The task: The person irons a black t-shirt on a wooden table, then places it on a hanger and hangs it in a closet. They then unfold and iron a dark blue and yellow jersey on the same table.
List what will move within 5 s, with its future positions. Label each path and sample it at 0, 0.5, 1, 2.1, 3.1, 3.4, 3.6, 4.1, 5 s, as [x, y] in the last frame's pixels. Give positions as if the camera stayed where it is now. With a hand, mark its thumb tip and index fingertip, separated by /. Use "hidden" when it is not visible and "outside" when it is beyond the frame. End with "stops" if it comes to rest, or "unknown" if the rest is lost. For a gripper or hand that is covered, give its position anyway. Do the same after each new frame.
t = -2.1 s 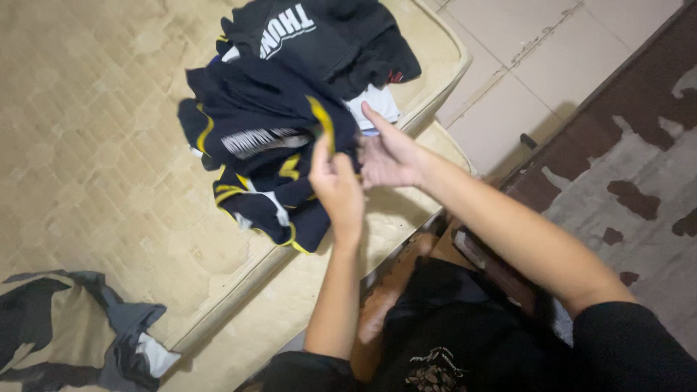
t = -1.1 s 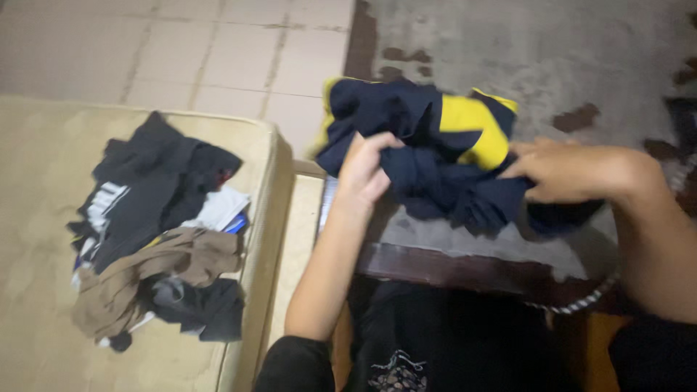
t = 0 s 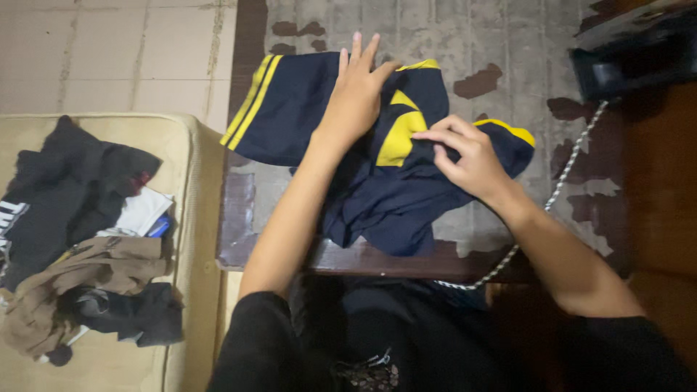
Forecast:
navy and yellow jersey: [387, 152] [394, 146] [409, 157] hidden [362, 129] [358, 125] [329, 119] [383, 137] [416, 166]
left hand: [374, 90]/[398, 61] [382, 54]/[391, 42] [395, 134]/[387, 112] unknown
right hand: [436, 147]/[421, 129] [433, 137]/[444, 86] [473, 124]/[476, 112] [432, 148]/[447, 97] [464, 112]/[446, 111] [541, 72]/[553, 48] [553, 59]/[570, 42] [445, 167]/[434, 144] [529, 59]/[556, 31]

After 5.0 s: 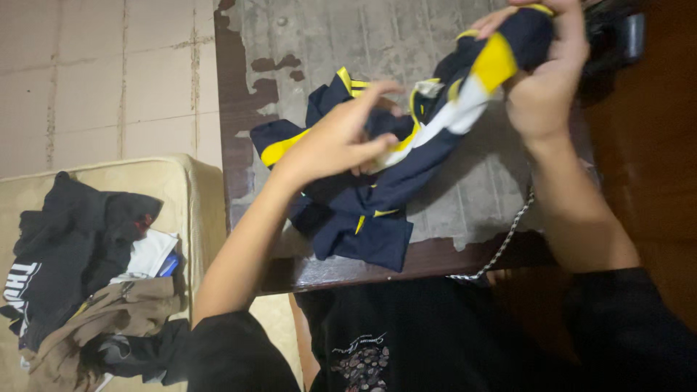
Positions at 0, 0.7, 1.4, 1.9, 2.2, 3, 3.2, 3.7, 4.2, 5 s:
navy and yellow jersey: [403, 158] [412, 140] [384, 122] [391, 140] [376, 151] [365, 115] [360, 104] [382, 96] [376, 87] [388, 76]
left hand: [394, 172]/[391, 120] [361, 117]/[387, 112] [288, 50]/[260, 45] [288, 121]/[306, 96] [264, 125]/[255, 119] [313, 52]/[289, 5] [372, 159]/[372, 113] [386, 127]/[371, 78] [319, 152]/[311, 141] [320, 147]/[329, 133]
right hand: [494, 47]/[512, 18] [592, 0]/outside [542, 16]/[517, 13] [537, 18]/[525, 12] [479, 76]/[471, 76] [453, 45]/[455, 3] [406, 168]/[411, 115] [475, 106]/[469, 65] [454, 143]/[474, 81] [497, 82]/[514, 33]

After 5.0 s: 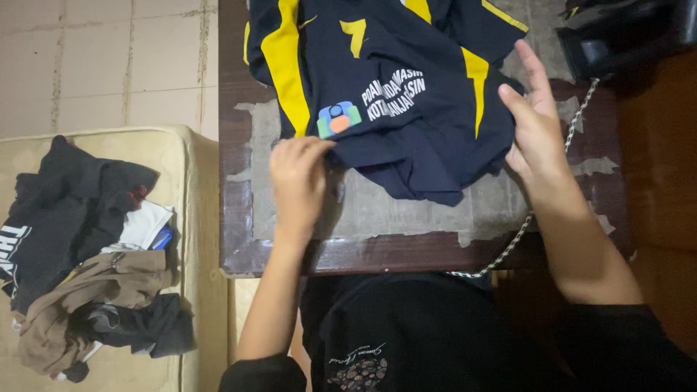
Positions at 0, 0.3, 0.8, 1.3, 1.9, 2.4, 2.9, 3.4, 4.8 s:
navy and yellow jersey: [387, 87] [378, 93] [352, 117] [369, 119] [375, 114] [389, 124] [372, 142] [383, 155] [361, 115]
left hand: [319, 159]/[328, 145] [222, 192]/[236, 169] [330, 183]/[328, 157] [378, 147]/[360, 105] [374, 155]/[365, 117] [290, 40]/[285, 18] [260, 45]/[254, 32] [280, 85]/[269, 39] [296, 50]/[265, 13]
right hand: [500, 90]/[517, 40] [500, 98]/[521, 44] [443, 198]/[418, 169] [439, 176]/[420, 140] [470, 238]/[428, 216] [464, 108]/[469, 64] [437, 147]/[440, 102] [326, 71]/[318, 39] [448, 18]/outside

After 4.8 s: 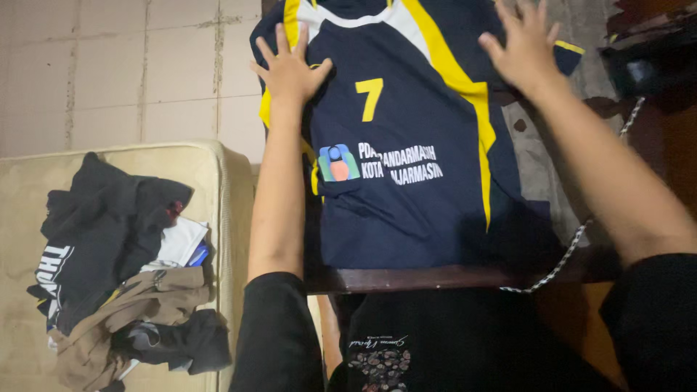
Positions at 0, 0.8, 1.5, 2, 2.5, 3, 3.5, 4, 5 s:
navy and yellow jersey: [392, 131] [388, 155] [406, 157] [393, 167] [355, 193] [359, 190] [359, 174] [352, 157] [323, 147]
left hand: [332, 64]/[303, 26] [422, 120]/[406, 64] [482, 90]/[463, 24] [449, 127]/[436, 49] [445, 101]/[439, 63] [451, 120]/[438, 74] [450, 113]/[434, 68] [448, 120]/[442, 66] [424, 78]/[405, 36]
right hand: [488, 40]/[503, 7] [495, 34]/[501, 13] [497, 63]/[512, 14] [470, 97]/[487, 33] [467, 73]/[464, 51] [449, 87]/[456, 48] [448, 120]/[455, 46] [455, 64]/[463, 26] [439, 57]/[455, 12]

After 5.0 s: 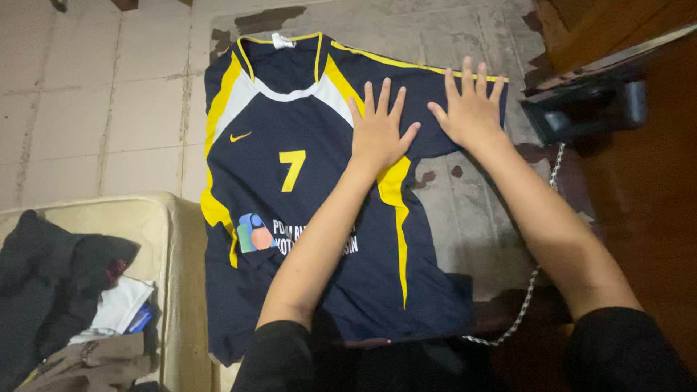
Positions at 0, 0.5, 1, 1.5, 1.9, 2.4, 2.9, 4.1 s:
navy and yellow jersey: [321, 191] [315, 186] [326, 206] stops
black corded clothes iron: [586, 100] [586, 100] [586, 100] [586, 100] [559, 88] [564, 102] [572, 111] [572, 111]
left hand: [417, 126]/[401, 87] [410, 124]/[394, 89] [409, 128]/[392, 92] [396, 141]/[374, 112] [395, 133]/[376, 106] [385, 132]/[366, 105] [438, 169]/[442, 142] [439, 152]/[433, 120]
right hand: [430, 107]/[446, 68] [428, 110]/[435, 75] [430, 110]/[432, 77] [635, 126]/[623, 115] [556, 120]/[599, 91] [554, 108]/[591, 96] [502, 156]/[513, 134] [499, 152]/[486, 133]

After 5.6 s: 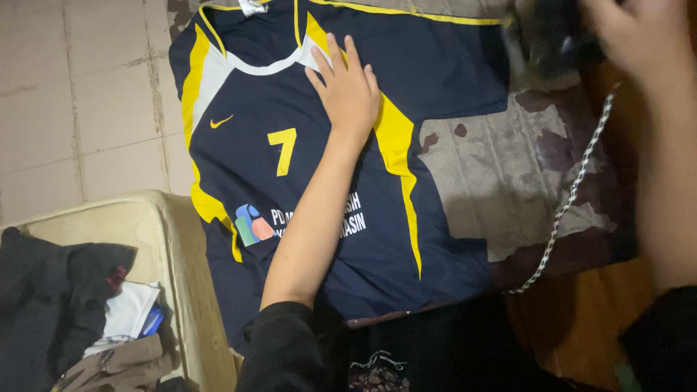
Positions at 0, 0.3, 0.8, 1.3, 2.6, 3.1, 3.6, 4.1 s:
black corded clothes iron: [555, 33] [458, 49] [429, 49] [435, 41] hidden [426, 30] [443, 28] [449, 25]
left hand: [368, 69]/[346, 39] [359, 70]/[331, 41] [363, 71]/[334, 42] [368, 76]/[337, 43] [369, 70]/[333, 34] [370, 66]/[334, 30] [372, 69]/[337, 33] [367, 63]/[332, 28]
right hand: outside/[593, 11] [456, 37]/[463, 1] [415, 26]/outside [425, 24]/outside unknown

